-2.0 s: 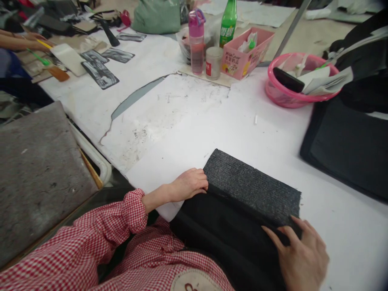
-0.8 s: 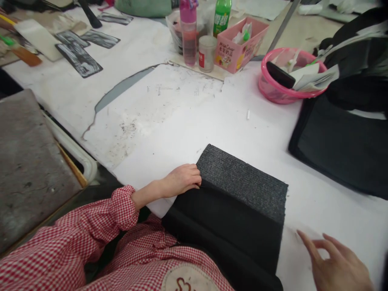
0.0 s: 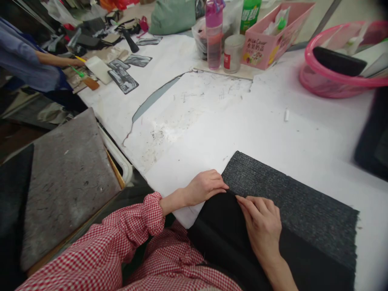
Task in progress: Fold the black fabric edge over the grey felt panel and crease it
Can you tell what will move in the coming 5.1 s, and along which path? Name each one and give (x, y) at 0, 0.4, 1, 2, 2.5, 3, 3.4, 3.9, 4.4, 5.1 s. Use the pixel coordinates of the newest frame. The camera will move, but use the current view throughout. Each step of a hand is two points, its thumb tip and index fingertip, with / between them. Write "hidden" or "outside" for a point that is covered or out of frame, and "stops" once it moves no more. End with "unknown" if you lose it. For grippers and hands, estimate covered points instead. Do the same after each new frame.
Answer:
black fabric sheet: (267, 247) (268, 247) (267, 244) (268, 245) (267, 249) (268, 257) (266, 257) (268, 257) (270, 256) (269, 261)
left hand: (228, 192)/(228, 190) (222, 191)/(225, 192) (221, 191)/(225, 191) (221, 192)/(225, 191) (213, 190)/(219, 188) (220, 197)/(228, 193) (218, 197)/(230, 193) (224, 198)/(234, 196) (225, 201)/(238, 198) (232, 205)/(247, 204)
right hand: (243, 203)/(238, 198) (245, 204)/(234, 196) (245, 204)/(233, 194) (243, 204)/(231, 193) (243, 205)/(231, 193) (242, 207)/(232, 195) (251, 210)/(241, 201) (253, 212)/(244, 200) (263, 218)/(251, 207) (270, 224)/(259, 211)

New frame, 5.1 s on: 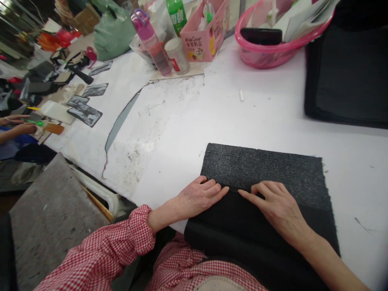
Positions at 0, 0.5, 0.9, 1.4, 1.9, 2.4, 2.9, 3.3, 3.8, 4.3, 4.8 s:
black fabric sheet: (258, 233) (260, 232) (263, 234) (264, 236) (267, 237) (269, 237) stops
left hand: (216, 195)/(228, 189) (223, 197)/(236, 191) (230, 198)/(243, 192) (238, 202)/(251, 194) (245, 203)/(261, 197) (252, 205)/(268, 199) (259, 207)/(275, 201) (269, 209)/(285, 204) (279, 212)/(295, 207) (288, 214)/(304, 209) (299, 218)/(313, 212)
right hand: (253, 198)/(240, 191) (258, 201)/(245, 192) (274, 203)/(258, 197) (276, 205)/(261, 197) (292, 208)/(275, 201) (301, 210)/(283, 203) (307, 211)/(288, 203) (320, 214)/(299, 206) (333, 219)/(314, 211) (343, 220)/(319, 211) (343, 223)/(322, 211)

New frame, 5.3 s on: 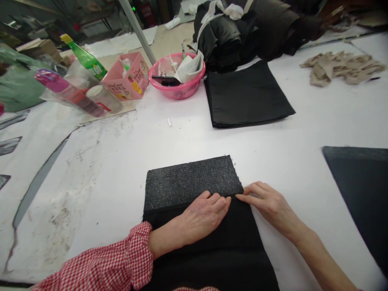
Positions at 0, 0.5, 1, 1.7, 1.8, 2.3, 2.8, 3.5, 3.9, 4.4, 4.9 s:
right hand: (248, 198)/(237, 196) (249, 198)/(240, 196) (249, 199)/(242, 196) (250, 199)/(241, 197) (251, 200)/(241, 197) (256, 204)/(241, 194) (253, 208)/(240, 195) (250, 207)/(237, 196) (251, 206)/(237, 196) (250, 202)/(242, 193) (252, 202)/(242, 196)

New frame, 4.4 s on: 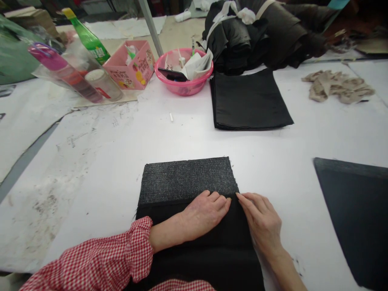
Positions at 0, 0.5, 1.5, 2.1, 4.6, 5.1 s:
black fabric sheet: (193, 242) (194, 242) (192, 251) (190, 253) (188, 286) (184, 281)
left hand: (223, 210)/(231, 200) (225, 209)/(234, 199) (199, 217)/(209, 211) (182, 214)/(191, 211) (121, 289)/outside (126, 290)/outside
right hand: (244, 203)/(238, 194) (247, 203)/(238, 197) (254, 210)/(244, 198) (231, 202)/(236, 203) unknown

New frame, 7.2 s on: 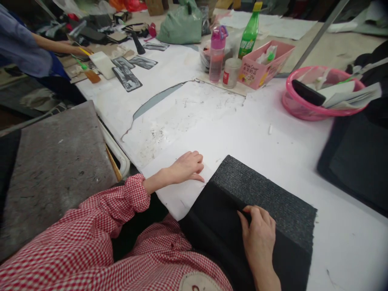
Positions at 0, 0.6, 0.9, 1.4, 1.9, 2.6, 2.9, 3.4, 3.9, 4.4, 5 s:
black fabric sheet: (239, 242) (241, 247) (242, 248) (241, 245) (245, 238) (247, 237) (247, 237) (247, 237) (247, 236) (247, 237) (244, 241)
left hand: (207, 184)/(200, 173) (224, 197)/(221, 194) (224, 198)/(221, 194) (224, 196)/(221, 192) (218, 187)/(218, 188) (214, 188)/(218, 189) (214, 188)/(218, 188) (215, 188)/(218, 188) (215, 188)/(216, 188) (207, 183)/(210, 184) (212, 192)/(220, 189)
right hand: (242, 211)/(244, 212) (255, 222)/(266, 211) (333, 268)/(342, 261) (231, 199)/(231, 192) (233, 199)/(227, 193) (235, 199)/(225, 191) (234, 199)/(225, 191) (234, 199)/(224, 190) (233, 199)/(223, 189) (233, 199)/(222, 188) (232, 201)/(226, 192)

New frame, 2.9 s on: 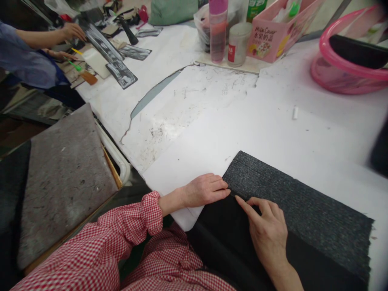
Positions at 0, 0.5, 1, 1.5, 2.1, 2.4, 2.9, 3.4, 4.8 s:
black fabric sheet: (270, 255) (270, 254) (270, 253) (271, 256) (270, 264) (270, 266) (271, 267) (274, 271) (280, 274)
left hand: (224, 194)/(229, 194) (225, 194)/(229, 193) (225, 194)/(227, 194) (216, 189)/(219, 188) (222, 199)/(232, 195) (223, 198)/(237, 196) (227, 202)/(241, 200) (233, 205)/(246, 203) (254, 220)/(270, 221)
right hand: (251, 208)/(239, 197) (251, 208)/(237, 196) (249, 208)/(235, 195) (249, 208)/(235, 194) (249, 211)/(240, 199) (259, 214)/(248, 203) (260, 217)/(249, 203) (280, 230)/(265, 214) (297, 243)/(282, 227)

